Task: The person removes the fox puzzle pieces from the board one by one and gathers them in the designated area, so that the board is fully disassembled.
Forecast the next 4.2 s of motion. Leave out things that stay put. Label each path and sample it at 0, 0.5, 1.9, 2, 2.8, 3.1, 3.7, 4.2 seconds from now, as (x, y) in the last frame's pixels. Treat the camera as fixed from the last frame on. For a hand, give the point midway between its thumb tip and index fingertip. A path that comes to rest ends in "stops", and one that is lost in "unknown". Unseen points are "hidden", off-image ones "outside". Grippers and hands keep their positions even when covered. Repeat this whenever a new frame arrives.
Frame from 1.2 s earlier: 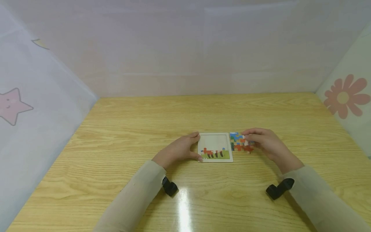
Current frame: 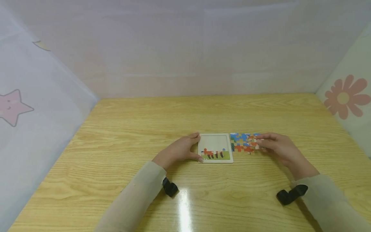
right hand: (251, 139) (255, 141) (255, 144) (255, 143) (249, 140) (245, 138) (236, 136) (227, 137)

